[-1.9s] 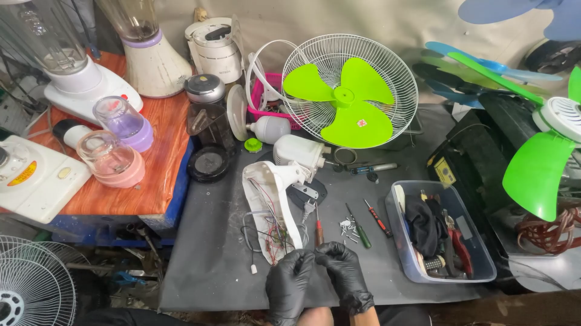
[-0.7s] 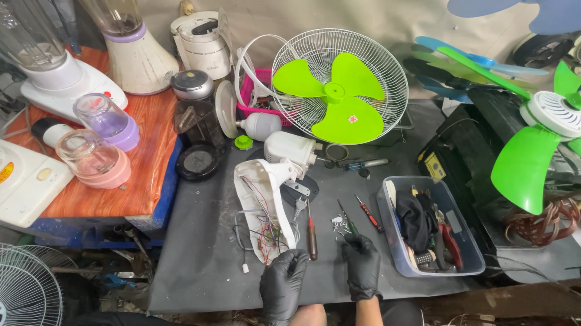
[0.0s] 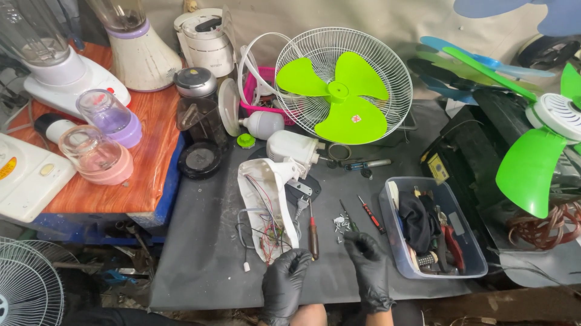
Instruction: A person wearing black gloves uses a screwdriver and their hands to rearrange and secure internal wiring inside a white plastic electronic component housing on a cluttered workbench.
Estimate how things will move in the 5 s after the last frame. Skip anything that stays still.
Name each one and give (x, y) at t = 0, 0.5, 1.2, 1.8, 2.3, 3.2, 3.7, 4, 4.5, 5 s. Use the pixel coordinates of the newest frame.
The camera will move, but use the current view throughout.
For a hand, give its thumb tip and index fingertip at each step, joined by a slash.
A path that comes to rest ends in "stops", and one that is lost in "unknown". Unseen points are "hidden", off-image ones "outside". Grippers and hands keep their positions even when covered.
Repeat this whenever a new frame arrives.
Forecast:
white plastic fan housing with wiring: (267, 207) (270, 211) (271, 211) (271, 209) (281, 205) (289, 211) stops
black wire with brass terminal: (280, 244) (291, 248) (275, 239) (274, 238) (285, 234) (294, 242) (291, 249) (290, 248) (294, 245) (293, 245)
gray cable with white connector: (240, 228) (240, 228) (240, 228) (240, 228) hidden hidden (259, 212) (259, 208) (268, 199) (271, 199)
left hand: (308, 259)/(309, 256) (310, 258)/(314, 259) (306, 258)/(309, 272) (234, 223)/(227, 209) (269, 219)/(271, 205) (267, 209)/(273, 198) (265, 213)/(264, 212) (271, 210)/(261, 210) (279, 199)/(265, 186) (278, 201)/(268, 194)
right hand: (346, 242)/(347, 235) (312, 265)/(311, 252) (292, 232)/(287, 224) (290, 228)/(283, 227) (298, 225)/(292, 223) (305, 231)/(302, 231) (309, 232)/(305, 233) stops

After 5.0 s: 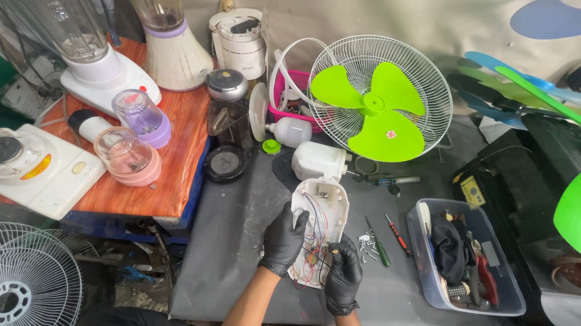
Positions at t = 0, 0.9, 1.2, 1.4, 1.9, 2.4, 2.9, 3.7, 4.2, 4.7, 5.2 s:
gray cable with white connector: (298, 211) (300, 218) (300, 219) (290, 221) (303, 216) (305, 217) (307, 218) (298, 217) (292, 221) (302, 224) (306, 217)
left hand: (305, 214)/(294, 205) (312, 218)/(298, 203) (307, 219)/(299, 205) (291, 221)/(291, 207) (298, 224)/(302, 205) (315, 219)/(294, 196) (299, 220)/(296, 233) (294, 223)/(293, 221) (287, 225)/(290, 221) (306, 223)/(312, 221) (307, 219)/(313, 212)

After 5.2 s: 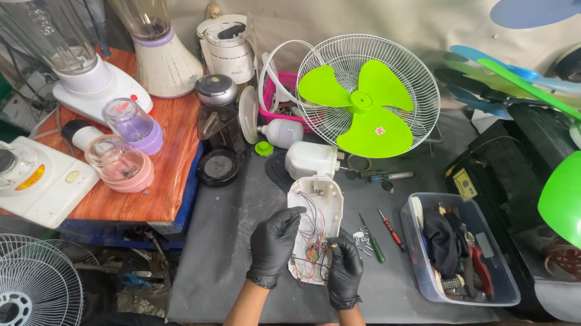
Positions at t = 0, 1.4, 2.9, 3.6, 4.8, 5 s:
white plastic fan housing with wiring: (315, 226) (315, 226) (323, 220) (327, 221) (325, 226) (327, 229)
black wire with brass terminal: (317, 263) (319, 266) (316, 238) (321, 230) stops
gray cable with white connector: (297, 216) (284, 217) (259, 248) (255, 247) stops
left hand: (297, 218)/(304, 211) (302, 210)/(283, 213) (307, 210)/(303, 224) (308, 223)/(316, 210) (310, 214)/(307, 198) (317, 221)/(313, 202)
right hand: (336, 245)/(331, 244) (339, 244)/(335, 242) (316, 242)/(316, 235) (323, 234)/(325, 229) (318, 245)/(315, 234) (319, 242)/(319, 235)

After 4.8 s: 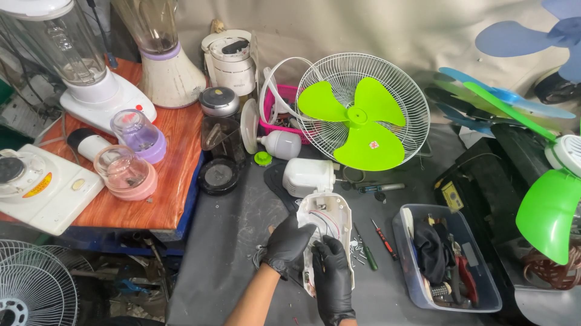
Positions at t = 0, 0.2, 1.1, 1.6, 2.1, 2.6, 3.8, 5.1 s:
black wire with brass terminal: (318, 240) (319, 241) (316, 247) (315, 248) (316, 251) (316, 254) (323, 254) (320, 257)
left hand: (312, 226)/(309, 211) (318, 233)/(314, 214) (319, 238)/(312, 218) (315, 235)/(313, 211) (318, 236)/(303, 208) (321, 237)/(301, 209) stops
right hand: (317, 255)/(315, 244) (319, 252)/(318, 246) (314, 258)/(315, 245) (315, 254)/(315, 246) (318, 256)/(317, 248) (318, 258)/(317, 248) (325, 261)/(329, 254) (319, 261)/(318, 253)

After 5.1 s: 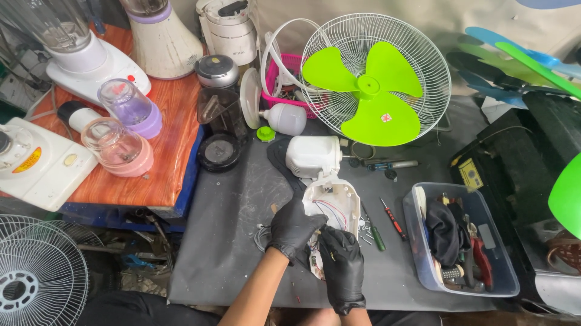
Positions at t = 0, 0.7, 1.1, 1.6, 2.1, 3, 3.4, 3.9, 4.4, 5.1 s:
left hand: (324, 218)/(308, 188) (321, 219)/(308, 191) (321, 218)/(309, 190) (321, 218)/(307, 188) (320, 219)/(306, 195) (322, 216)/(308, 200) (322, 216)/(306, 207) (319, 223)/(307, 203) (317, 221)/(311, 213) (323, 223)/(315, 204)
right hand: (322, 239)/(321, 231) (328, 241)/(327, 230) (321, 239)/(319, 232) (332, 239)/(330, 233) (321, 241)/(316, 232) (332, 235)/(319, 224) (330, 234)/(322, 226) (331, 232)/(323, 228) (330, 233)/(324, 227) (330, 232)/(330, 222)

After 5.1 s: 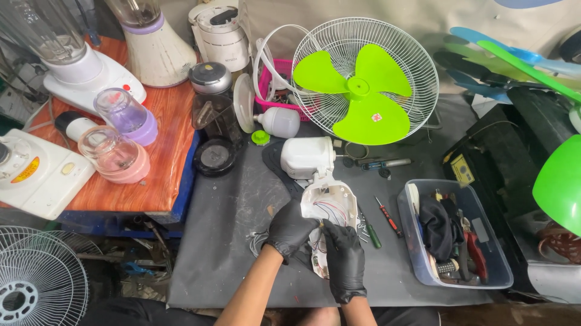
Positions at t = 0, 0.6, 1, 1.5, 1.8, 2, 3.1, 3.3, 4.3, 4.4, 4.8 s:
left hand: (318, 222)/(310, 204) (321, 216)/(311, 213) (320, 216)/(310, 207) (321, 217)/(308, 211) (321, 221)/(316, 220) (326, 225)/(317, 222) (313, 225)/(310, 197) (313, 226)/(298, 185) (323, 221)/(301, 198) stops

